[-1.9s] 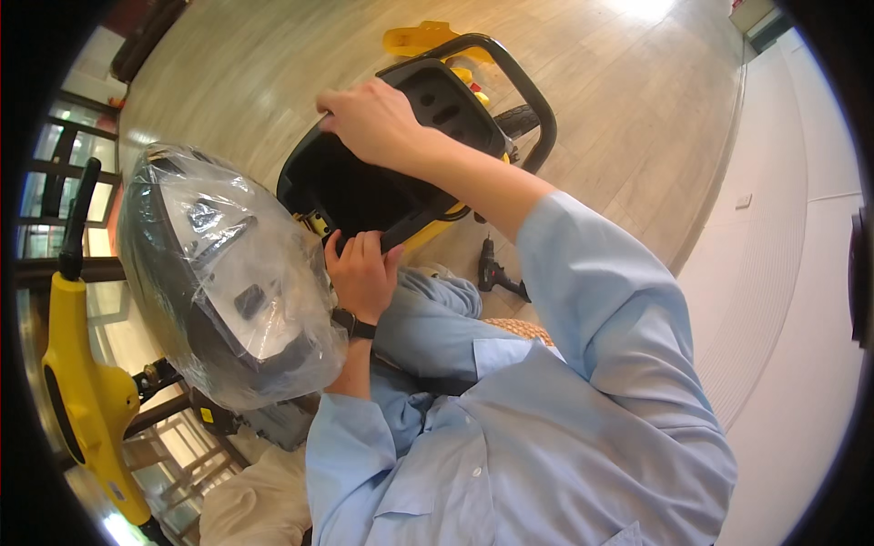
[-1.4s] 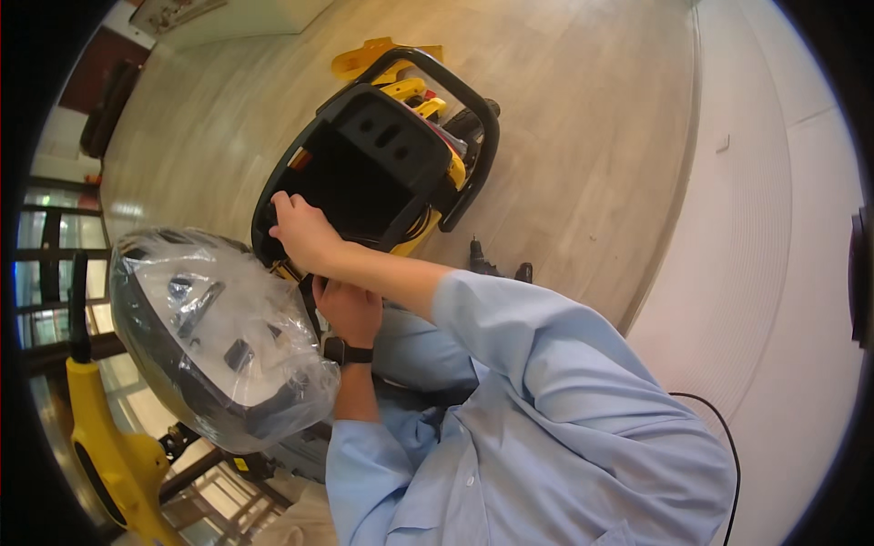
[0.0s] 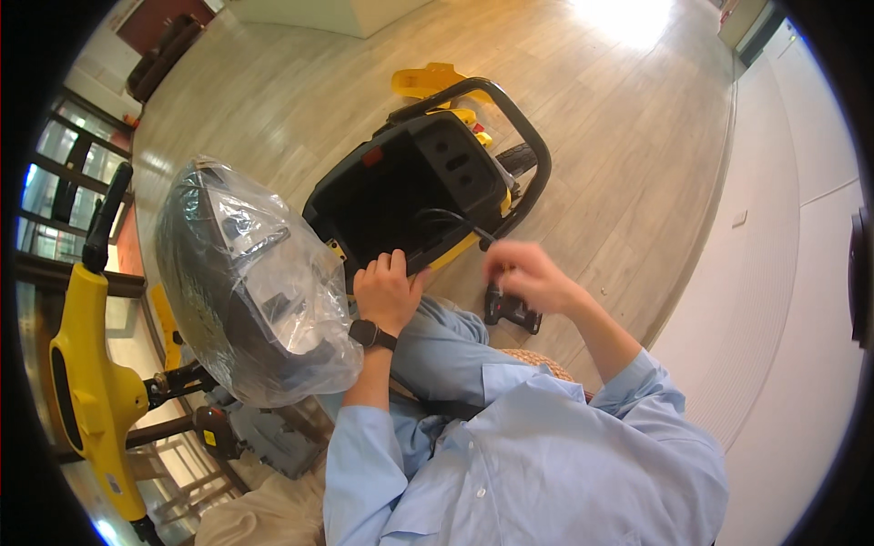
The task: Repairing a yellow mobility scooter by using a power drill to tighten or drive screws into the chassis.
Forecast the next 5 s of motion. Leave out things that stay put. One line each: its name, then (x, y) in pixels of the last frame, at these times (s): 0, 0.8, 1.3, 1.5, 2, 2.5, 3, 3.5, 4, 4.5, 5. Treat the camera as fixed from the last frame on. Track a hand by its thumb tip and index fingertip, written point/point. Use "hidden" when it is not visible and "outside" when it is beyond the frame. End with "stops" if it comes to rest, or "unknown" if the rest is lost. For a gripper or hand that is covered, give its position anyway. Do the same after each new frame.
black under-seat storage tub: (399, 195) (394, 208) (397, 215) (400, 219) (397, 217) (402, 202) (406, 202) (400, 207) (386, 218) (396, 212) (405, 196)
black power cable with plug: (471, 228) (456, 285) stops
left hand: (423, 271)/(400, 263) (423, 285)/(398, 280) (418, 291)/(398, 275) (418, 295)/(403, 276) (437, 286)/(406, 275) (416, 287)/(396, 277) (419, 288)/(397, 281) stops
right hand: (505, 261)/(491, 263) (360, 181)/(366, 157) (350, 181)/(361, 153) (357, 181)/(365, 153) (365, 177)/(369, 157) (532, 154)/(542, 133) (525, 173)/(541, 129) (466, 88)/(473, 53) (296, 129)/(306, 104) (320, 186)/(323, 187) (319, 184)/(332, 182)

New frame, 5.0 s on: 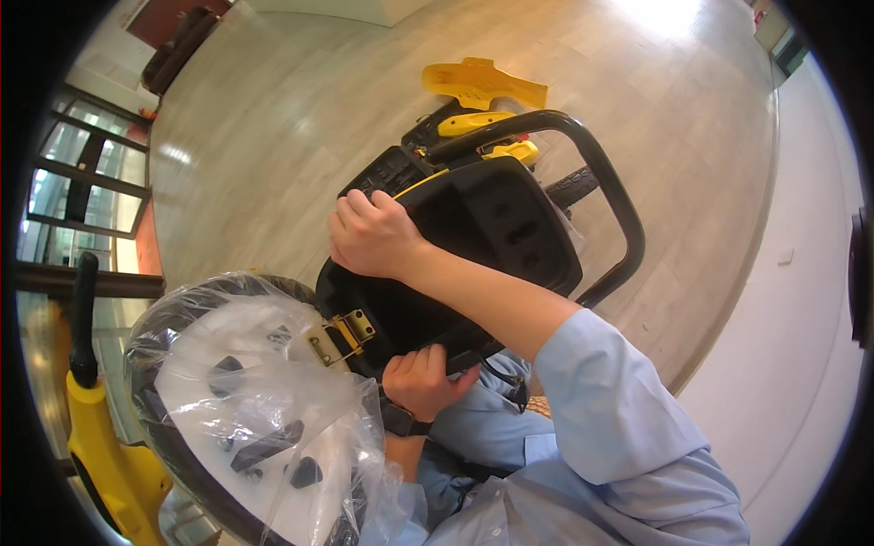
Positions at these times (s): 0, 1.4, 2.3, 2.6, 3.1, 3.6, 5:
left hand: (467, 362)/(440, 360) (476, 356)/(442, 359) (456, 354)/(437, 356) (467, 355)/(446, 343) (468, 361)/(449, 347) (453, 353)/(442, 346) (456, 361)/(439, 351)
right hand: (338, 235)/(355, 234) (334, 265)/(358, 236) (470, 337)/(491, 331) (481, 339)/(503, 341) (492, 331)/(504, 336) (542, 223)/(558, 224) (308, 230)/(332, 230)

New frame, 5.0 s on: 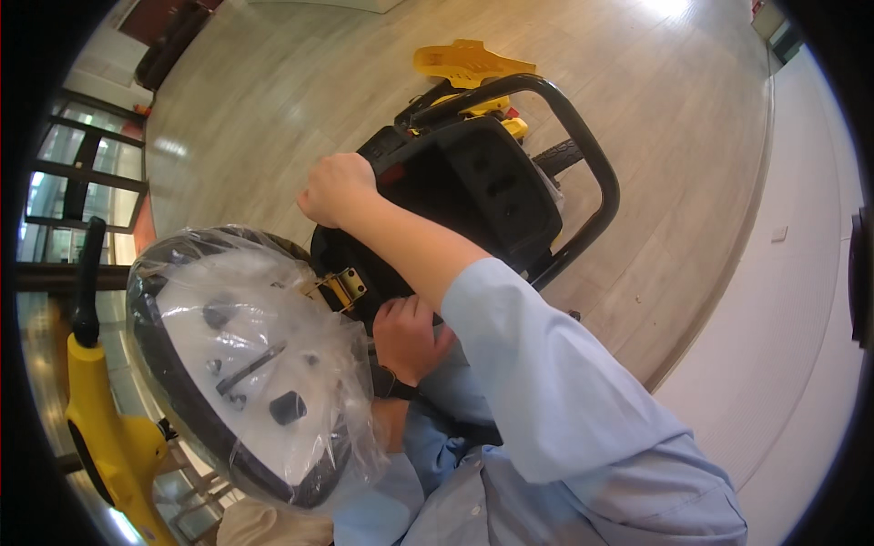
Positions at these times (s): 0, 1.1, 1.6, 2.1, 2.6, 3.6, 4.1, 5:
small screw: hidden hidden hidden hidden hidden hidden (520, 173) (497, 156)
left hand: (447, 318)/(431, 309) (454, 324)/(421, 322) (452, 323)/(417, 321) (455, 316)/(425, 321) (455, 315)/(421, 325) (457, 303)/(427, 310) stops
right hand: (305, 195)/(327, 196) (506, 299)/(508, 272) (437, 276)/(431, 269) (456, 254)/(450, 249) (450, 263)/(444, 257) (532, 213)/(534, 203) (529, 176)/(526, 168) (502, 161)/(502, 154)

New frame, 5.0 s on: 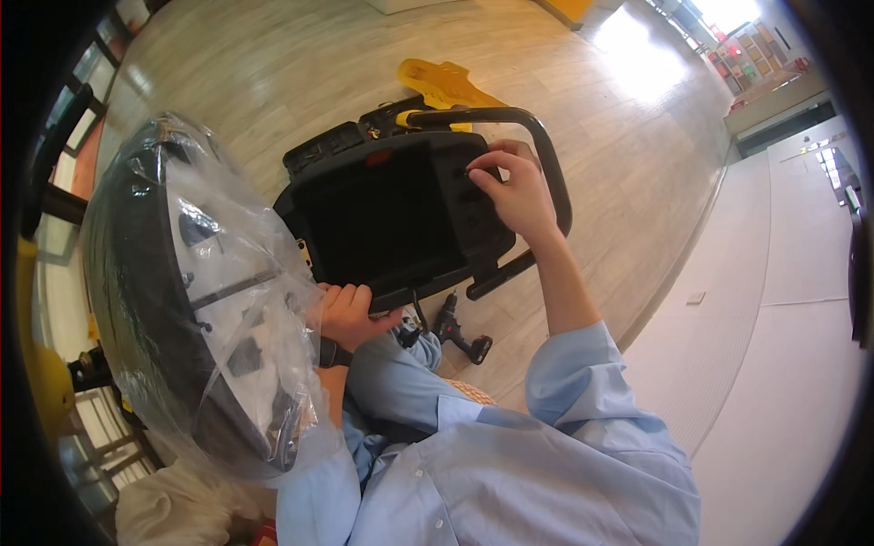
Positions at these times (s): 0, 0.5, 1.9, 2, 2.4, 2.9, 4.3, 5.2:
small screw: (468, 171) (457, 179) (467, 175) (468, 177) (499, 153) (467, 184) (456, 180) hidden
left hand: (394, 303)/(364, 302) (388, 309)/(362, 307) (360, 138)/(343, 161) (358, 139)/(343, 160) (351, 139)/(337, 160) (350, 139)/(335, 161) (355, 138)/(340, 161) (348, 128)/(331, 141)
right hand: (472, 176)/(473, 170) (464, 181)/(461, 177) (470, 169)/(466, 177) (471, 169)/(466, 177) (507, 139)/(489, 150) (473, 181)/(476, 177) (462, 185)/(463, 177) (465, 377)/(472, 374)

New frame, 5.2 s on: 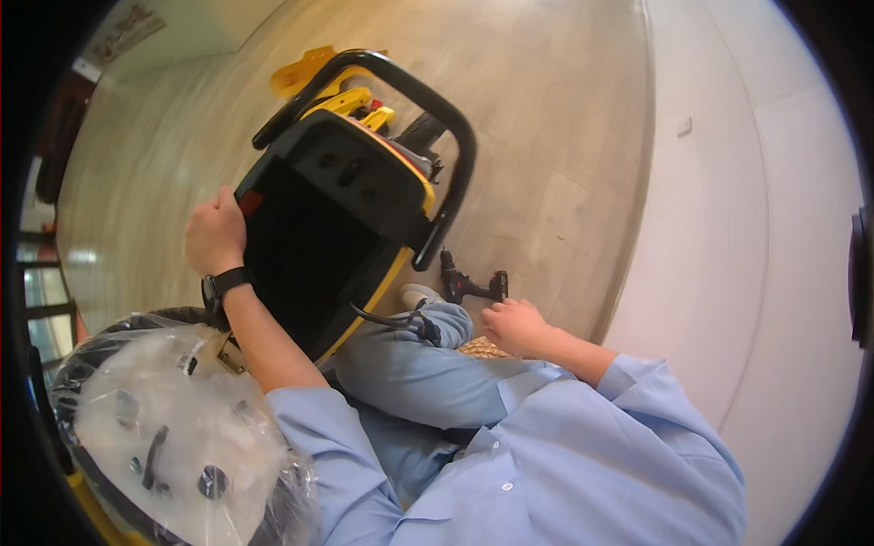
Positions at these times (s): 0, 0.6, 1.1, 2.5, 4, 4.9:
black under-seat storage tub: (321, 229) (305, 224) (317, 249) (309, 236) (326, 250) (326, 250)
black cordless drill: (466, 284) (466, 284) (481, 276) (537, 150) (579, 212) (565, 205)
left hand: (224, 191)/(224, 209) (218, 183)/(213, 205) (216, 206)/(217, 225) (219, 201)/(219, 216) (333, 182)/(332, 165) (335, 168)/(335, 171)
right hand: (488, 333)/(495, 325) (516, 342)/(513, 334) (490, 289)/(493, 273) (527, 139)/(530, 143) (604, 212)/(552, 180) (593, 204)/(548, 180)

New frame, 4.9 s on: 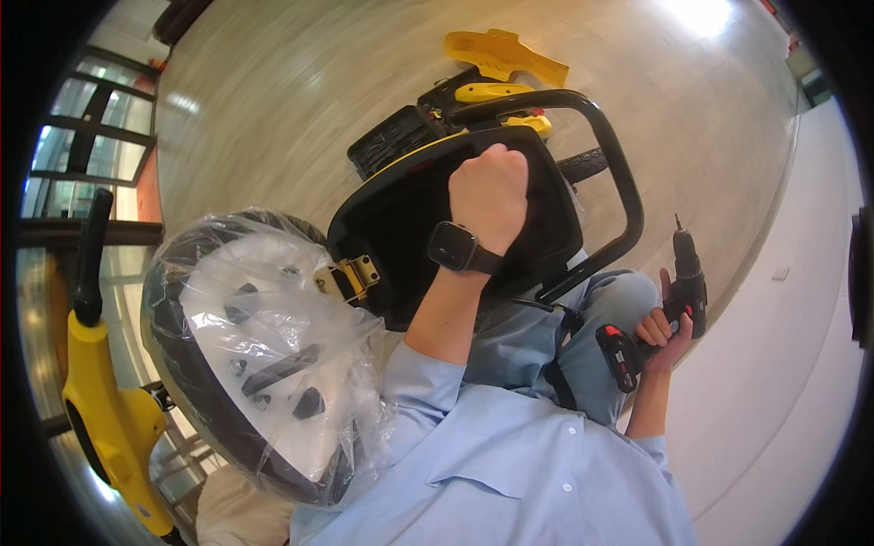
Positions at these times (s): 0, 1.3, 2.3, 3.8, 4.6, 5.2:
black power cable with plug: (539, 306) (539, 306) (539, 306) (539, 306) (567, 323) (483, 362)
left hand: (510, 174)/(508, 176) (471, 311)/(455, 288) (452, 312)/(441, 309) (528, 213)/(531, 209) (549, 343)/(555, 320) (458, 279)/(426, 288)

